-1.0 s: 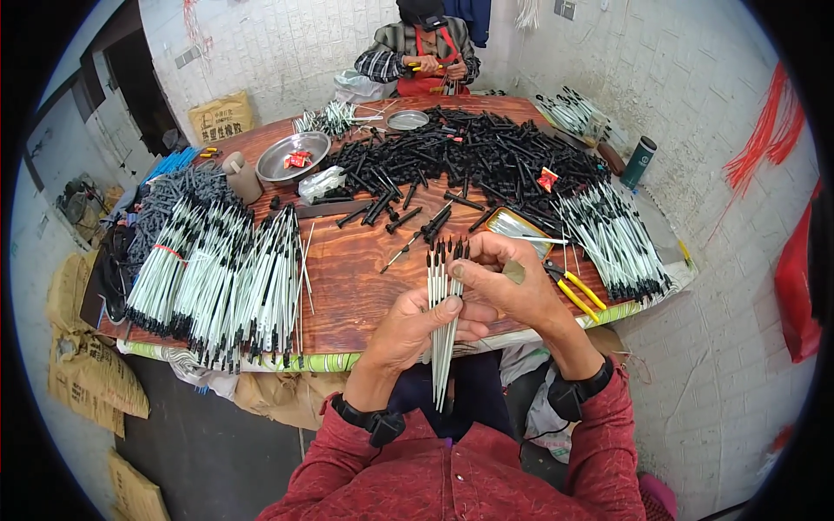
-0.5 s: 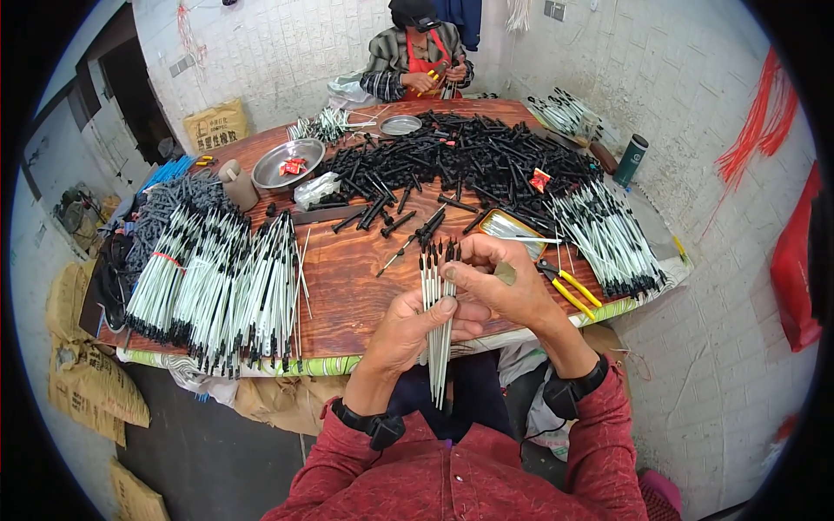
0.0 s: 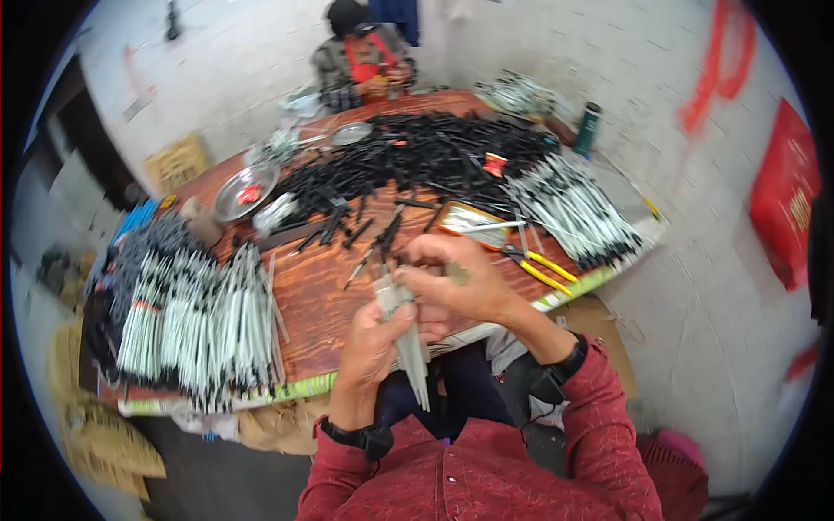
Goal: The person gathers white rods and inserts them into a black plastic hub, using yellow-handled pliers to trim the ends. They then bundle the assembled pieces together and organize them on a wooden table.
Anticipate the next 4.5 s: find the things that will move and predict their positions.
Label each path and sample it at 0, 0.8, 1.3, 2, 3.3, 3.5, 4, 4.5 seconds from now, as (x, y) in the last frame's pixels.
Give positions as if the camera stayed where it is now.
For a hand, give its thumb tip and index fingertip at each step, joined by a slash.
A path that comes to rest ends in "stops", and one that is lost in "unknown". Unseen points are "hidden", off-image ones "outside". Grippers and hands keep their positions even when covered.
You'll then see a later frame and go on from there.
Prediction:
bundle of white rods with black tips: (403, 328) (389, 326) (390, 322) (386, 321) (376, 326) (385, 339) (375, 359) (393, 353)
single white rod with black tip: hidden hidden hidden (588, 180) (447, 310) (428, 336) hidden hidden
left hand: (412, 308)/(431, 295) (386, 315)/(398, 291) (385, 311)/(395, 288) (378, 310)/(387, 285) (348, 295)/(354, 265) (358, 319)/(374, 286) (371, 339)/(391, 313) (400, 333)/(416, 317)
right hand: (401, 273)/(408, 269) (619, 221)/(624, 223) (609, 219)/(611, 224) (607, 211)/(606, 222) (482, 351)/(478, 359) (462, 378)/(460, 386) (493, 315)/(497, 299) (426, 312)/(421, 304)

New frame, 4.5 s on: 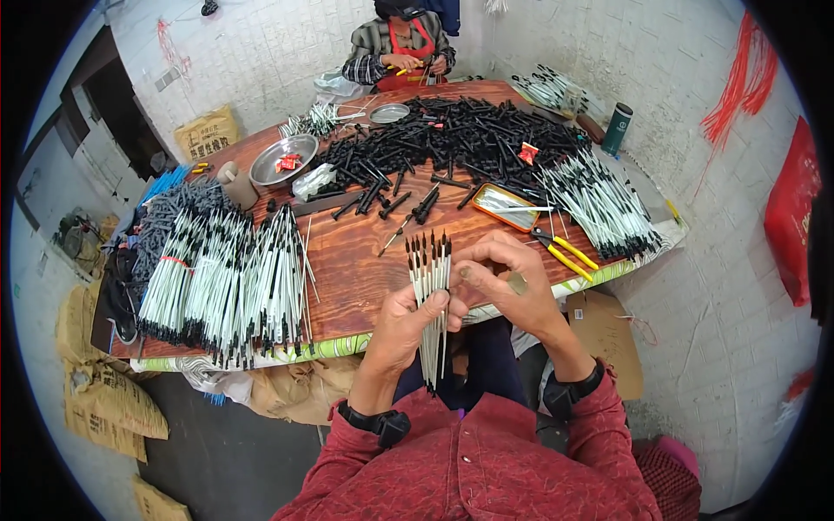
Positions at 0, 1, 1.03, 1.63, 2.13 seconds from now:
bundle of white rods with black tips: (431, 310) (446, 319) (446, 319) (442, 338) (435, 321)
left hand: (440, 291)/(455, 280) (449, 295)/(470, 292) (449, 295)/(471, 292) (449, 325)/(466, 318) (438, 289)/(446, 281)
right hand: (467, 272)/(463, 266) (460, 268)/(459, 268) (460, 268)/(460, 268) (454, 294)/(453, 274) (448, 341)/(425, 360)

